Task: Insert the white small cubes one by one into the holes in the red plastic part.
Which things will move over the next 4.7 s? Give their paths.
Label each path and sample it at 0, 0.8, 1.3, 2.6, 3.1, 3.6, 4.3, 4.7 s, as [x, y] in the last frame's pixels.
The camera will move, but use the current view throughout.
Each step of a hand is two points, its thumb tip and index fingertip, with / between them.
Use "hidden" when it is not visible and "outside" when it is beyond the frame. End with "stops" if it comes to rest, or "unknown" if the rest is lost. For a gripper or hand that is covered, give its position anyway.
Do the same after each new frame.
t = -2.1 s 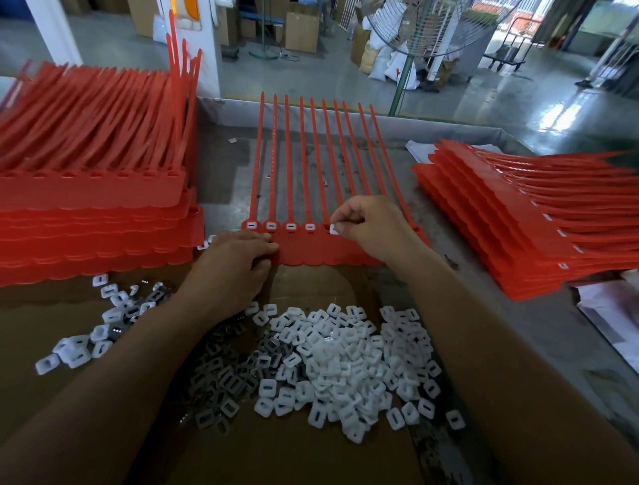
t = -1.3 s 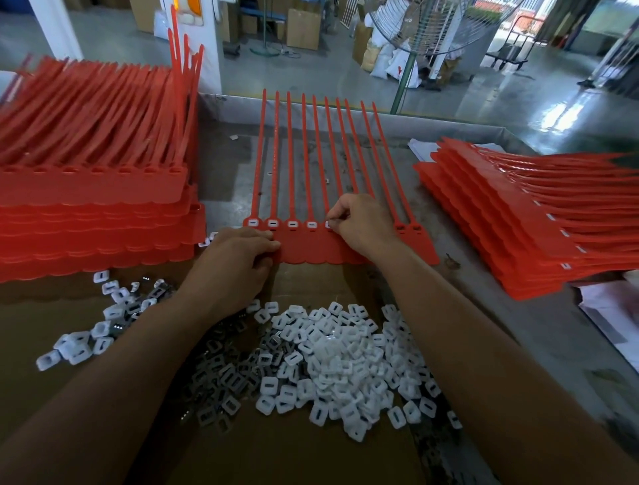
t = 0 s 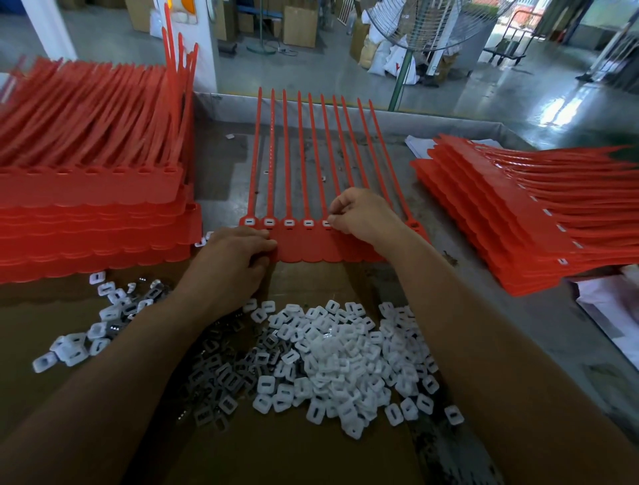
small white plastic cube: hidden [358, 314] [359, 278] [342, 226] stops
right hand: [325, 216]/[327, 213] [348, 317]/[347, 305] [351, 282]/[357, 273] [339, 223]/[338, 222] [337, 224]/[345, 211] [339, 222]/[347, 216] [340, 286]/[339, 278] [334, 306]/[340, 295]

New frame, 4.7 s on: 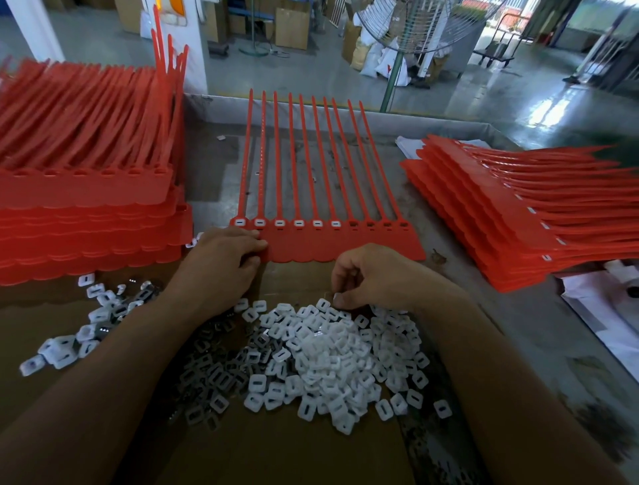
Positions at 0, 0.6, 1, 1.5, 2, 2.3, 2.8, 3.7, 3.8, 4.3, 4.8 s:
small white plastic cube: [337, 300] [347, 248] [360, 240] [360, 223] [354, 221] stops
right hand: [325, 303]/[330, 292] [340, 240]/[340, 247] [355, 235]/[356, 231] [358, 217]/[355, 217] [351, 217]/[349, 218] [349, 219]/[348, 221] [347, 221]/[344, 225] [350, 225]/[348, 213] [350, 225]/[346, 219] [346, 219]/[348, 220] [349, 214]/[351, 218]

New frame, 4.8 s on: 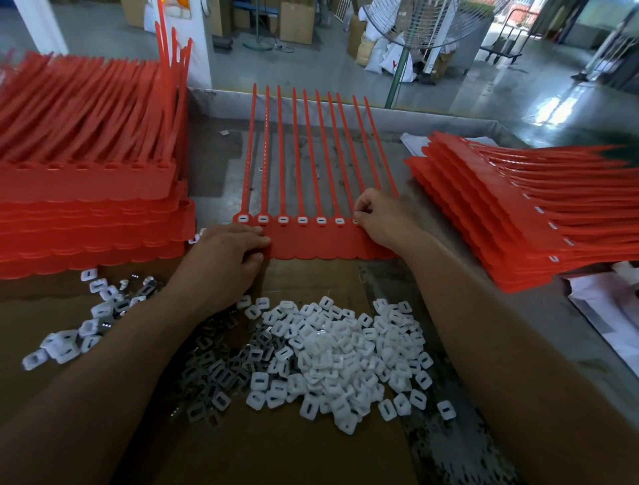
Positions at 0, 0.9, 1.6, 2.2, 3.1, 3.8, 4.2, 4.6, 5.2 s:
small white plastic cube: [326, 302] [326, 302] [333, 295] [376, 237] [376, 222] stops
right hand: [352, 212]/[354, 216] [326, 288]/[319, 285] [327, 298]/[331, 290] [372, 236]/[372, 232] [372, 220]/[374, 219] [371, 223]/[375, 214] [373, 223]/[376, 220] [369, 234]/[368, 229] [342, 312]/[341, 302]

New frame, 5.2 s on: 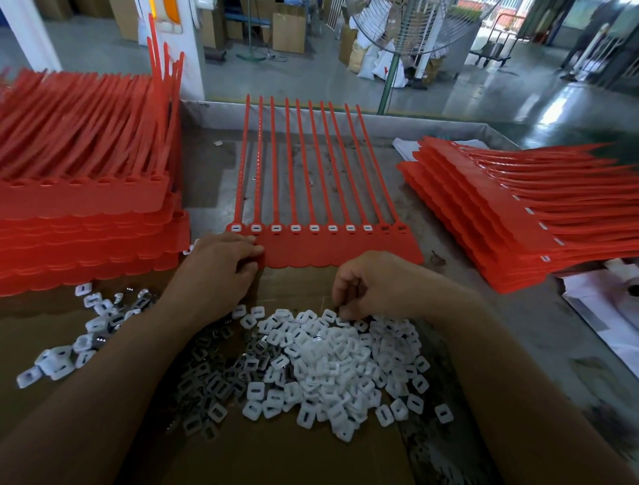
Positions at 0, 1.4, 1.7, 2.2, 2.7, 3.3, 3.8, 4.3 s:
small white plastic cube: [342, 312] [386, 226] stops
small white plastic cube: hidden hidden hidden hidden [328, 316] [328, 316] [326, 314] [339, 279]
right hand: [333, 316]/[331, 307] [383, 223]/[380, 217] [382, 223]/[378, 219] [379, 226]/[377, 223] [378, 231]/[379, 221] [368, 230]/[364, 224] [322, 314]/[308, 305] [331, 281]/[328, 278]

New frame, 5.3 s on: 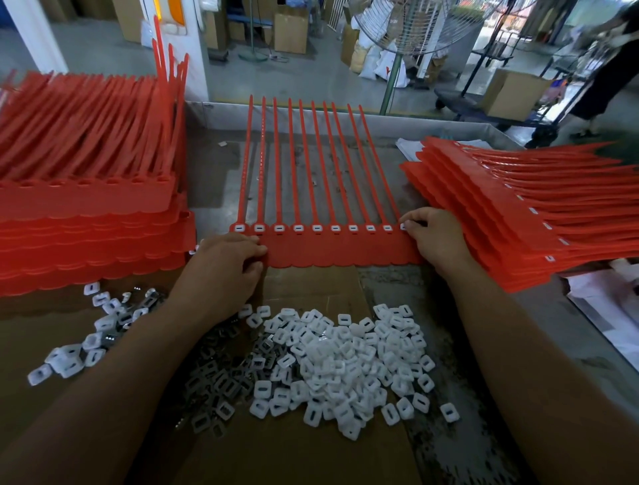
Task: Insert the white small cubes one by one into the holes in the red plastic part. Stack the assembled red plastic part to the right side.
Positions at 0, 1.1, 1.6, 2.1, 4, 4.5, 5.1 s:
red plastic seal strip: [324, 239] [324, 239] [324, 241] [316, 221] [311, 194] stops
red plastic seal strip: [80, 188] [80, 188] [80, 188] [80, 188] [45, 138] [216, 145] [314, 205]
small white plastic cube: [404, 226] [405, 226] [395, 217] [385, 207] stops
left hand: [257, 255]/[265, 236] [257, 257]/[265, 240] [260, 258]/[267, 239] [262, 257]/[262, 233] [230, 233]/[235, 228] [167, 191]/[160, 198] [225, 230]/[228, 193]
right hand: [404, 220]/[396, 219] [405, 225]/[402, 217] [371, 241]/[365, 232] [320, 254]/[328, 227] [143, 161]/[131, 137] [345, 173]/[336, 131] [407, 236]/[390, 213]

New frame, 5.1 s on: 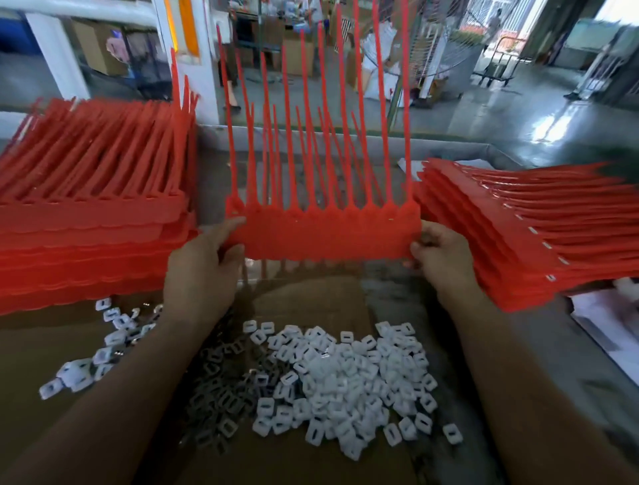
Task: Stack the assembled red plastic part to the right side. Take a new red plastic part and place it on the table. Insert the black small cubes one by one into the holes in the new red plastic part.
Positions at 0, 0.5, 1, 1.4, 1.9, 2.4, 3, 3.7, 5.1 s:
red plastic seal strip: [323, 218] [319, 243] [321, 242] [322, 241] [325, 242] [324, 243] stops
small dark metal insert: hidden hidden hidden hidden hidden hidden [242, 365] [278, 239] [243, 241]
left hand: [236, 241]/[239, 206] [236, 256]/[241, 238] [225, 261]/[243, 246] [230, 264]/[258, 240] [240, 260]/[257, 243] [242, 263]/[257, 245] [245, 262]/[263, 245] [240, 265]/[257, 253] [249, 267]/[260, 261]
right hand: [415, 249]/[397, 226] [407, 251]/[408, 237] [409, 253]/[409, 238] [405, 250]/[404, 240] [233, 375]/[223, 349] [224, 372]/[226, 368] [236, 360]/[232, 352] [279, 236]/[274, 244] [255, 235]/[239, 238]

